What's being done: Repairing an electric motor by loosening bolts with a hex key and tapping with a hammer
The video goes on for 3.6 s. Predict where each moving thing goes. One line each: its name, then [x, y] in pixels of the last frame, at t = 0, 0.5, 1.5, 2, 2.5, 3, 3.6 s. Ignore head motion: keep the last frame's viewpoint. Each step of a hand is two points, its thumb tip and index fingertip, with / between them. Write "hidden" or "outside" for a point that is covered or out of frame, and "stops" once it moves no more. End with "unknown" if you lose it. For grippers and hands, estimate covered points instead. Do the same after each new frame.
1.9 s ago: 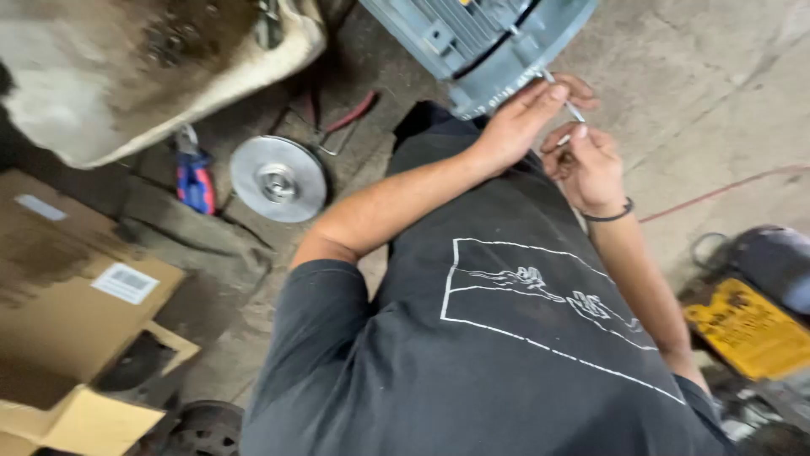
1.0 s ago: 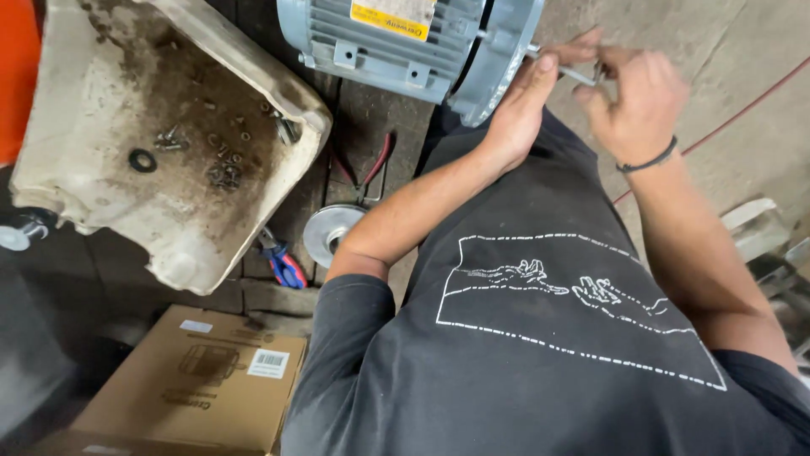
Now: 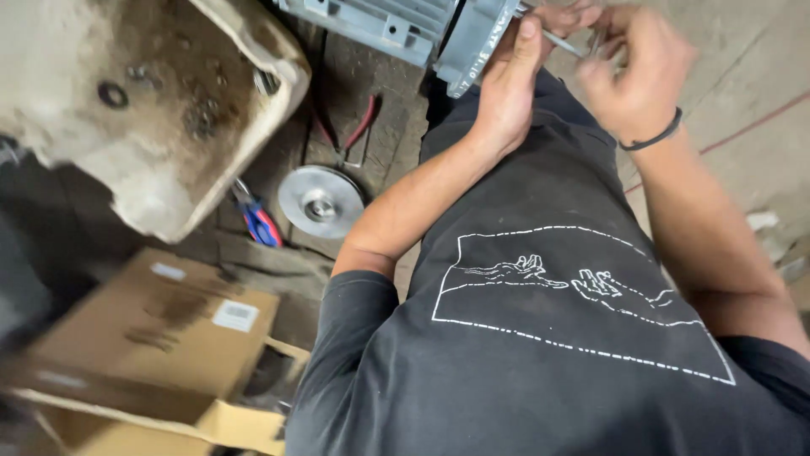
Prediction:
steel hex key: [564, 44] [573, 42] [570, 67] [525, 93] [516, 84] stops
left hand: [531, 22]/[577, 23] [539, 17]/[571, 7] [561, 59]/[583, 53] [491, 79]/[502, 51] [484, 91]/[494, 81] [436, 82]/[419, 67] [429, 82]/[429, 81]
right hand: [600, 62]/[601, 34] [593, 51]/[576, 104] [604, 69]/[599, 83] [544, 100]/[547, 107] [540, 93]/[541, 101] stops

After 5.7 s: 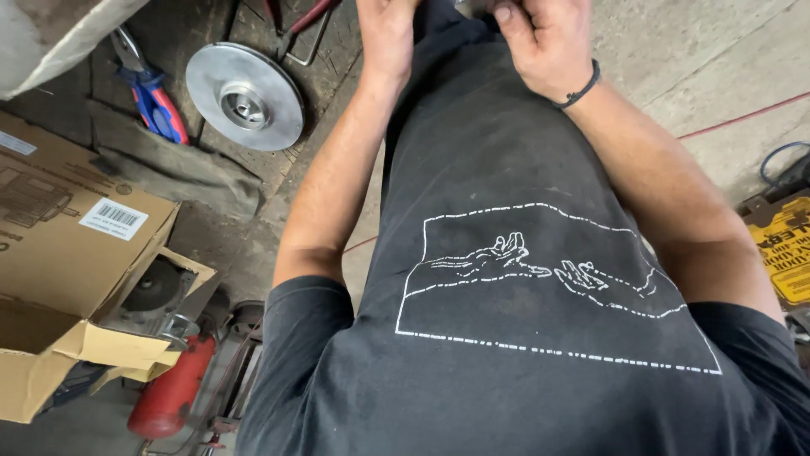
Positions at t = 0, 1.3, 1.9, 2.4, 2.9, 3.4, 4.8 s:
steel hex key: hidden [606, 57] outside outside outside outside outside
left hand: outside/[418, 2] outside outside outside outside outside outside

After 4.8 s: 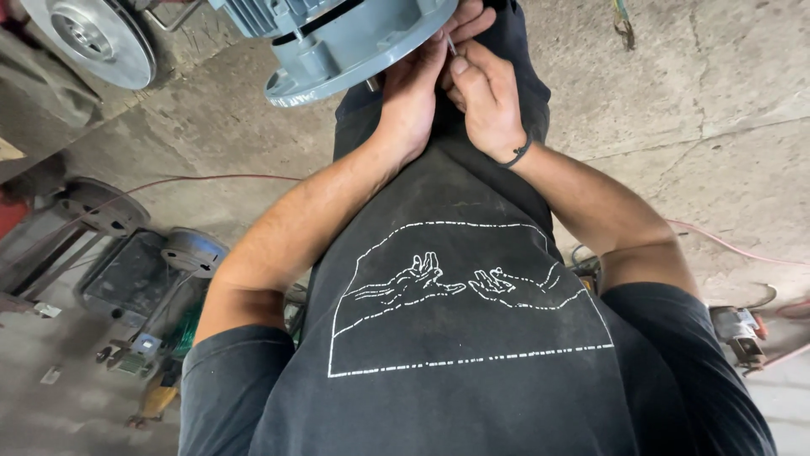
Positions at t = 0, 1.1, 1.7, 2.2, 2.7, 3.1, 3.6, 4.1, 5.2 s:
steel hex key: [452, 48] [447, 78] [439, 94] [459, 87] [454, 94] [466, 81] [454, 78] [448, 86] [471, 72]
left hand: [437, 28]/[472, 6] [436, 31]/[475, 38] [436, 51]/[474, 78] [444, 62]/[472, 79] [441, 52]/[463, 75] [445, 47]/[469, 73] [439, 44]/[460, 68] [437, 42]/[464, 67] [438, 126]/[461, 71]
right hand: [456, 61]/[457, 86] [457, 94]/[446, 115] [451, 114]/[448, 101] [453, 99]/[476, 101] [421, 117]/[466, 91] [498, 76]/[471, 94] [453, 98]/[454, 117] [447, 111]/[464, 96] [479, 95]/[468, 115]

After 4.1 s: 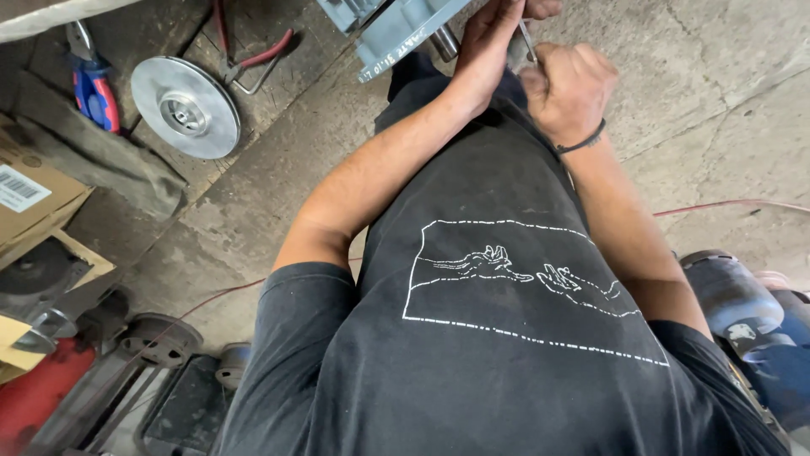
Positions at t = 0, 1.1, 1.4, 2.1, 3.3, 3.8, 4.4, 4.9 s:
blue-grey electric motor: [392, 22] [392, 22] [392, 22] outside outside outside outside outside
steel hex key: [528, 44] [538, 39] [601, 2] hidden hidden hidden hidden hidden
left hand: outside/[542, 19] [523, 90]/[525, 45] [394, 150]/[440, 101] outside outside outside outside outside
right hand: [534, 64]/[538, 61] [554, 52]/[541, 84] outside/[602, 9] outside outside outside outside outside

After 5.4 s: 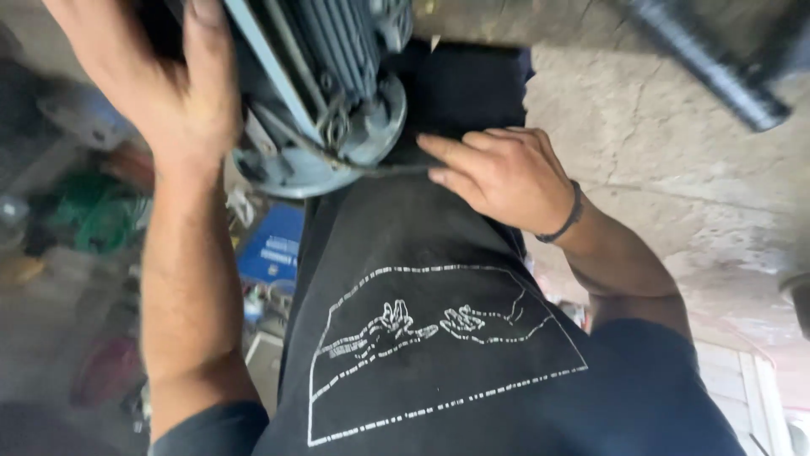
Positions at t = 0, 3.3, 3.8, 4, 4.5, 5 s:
blue-grey electric motor: [316, 79] [270, 132] stops
steel hex key: hidden [283, 138] [276, 123] [288, 126] [269, 143] [253, 169]
silver socket-head bolt: hidden hidden hidden hidden outside [218, 113]
left hand: [203, 14]/outside outside unknown
right hand: [436, 172]/[425, 135] [262, 146]/[300, 132] [253, 140]/[294, 123] [267, 143]/[298, 131] [246, 162]/[282, 149] [235, 195]/[270, 168]

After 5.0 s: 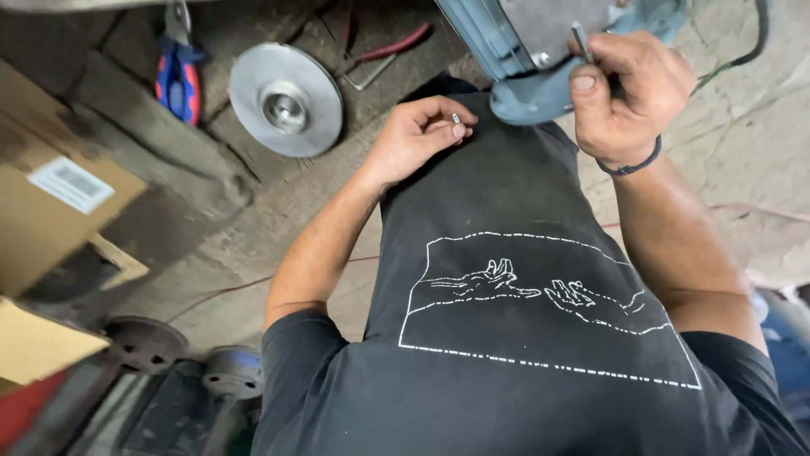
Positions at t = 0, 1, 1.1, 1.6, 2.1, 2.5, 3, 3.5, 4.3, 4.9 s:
steel hex key: [583, 44] [627, 204] [630, 204] [622, 161] [599, 149] [582, 143] [586, 138] [530, 79] [500, 152] [540, 165]
silver socket-head bolt: [456, 120] [618, 200] [620, 198] [629, 148] [611, 135] [571, 134] [317, 80] hidden hidden hidden
silver socket-head bolt: hidden hidden hidden hidden hidden hidden hidden hidden [427, 133] [510, 149]
left hand: [464, 129]/[469, 121] [625, 209]/[627, 194] [628, 206]/[629, 194] [635, 159]/[647, 143] [617, 145]/[631, 140] [572, 148]/[571, 128] [335, 103]/[338, 79] outside [429, 155]/[447, 156] [502, 145]/[497, 148]
right hand: [586, 73]/[584, 54] [632, 213]/[627, 203] [633, 212]/[631, 203] [621, 166]/[618, 164] [607, 159]/[602, 155] [584, 150]/[582, 143] [586, 148]/[586, 134] [524, 81]/[529, 73] [475, 152]/[495, 147] [498, 165]/[519, 140]

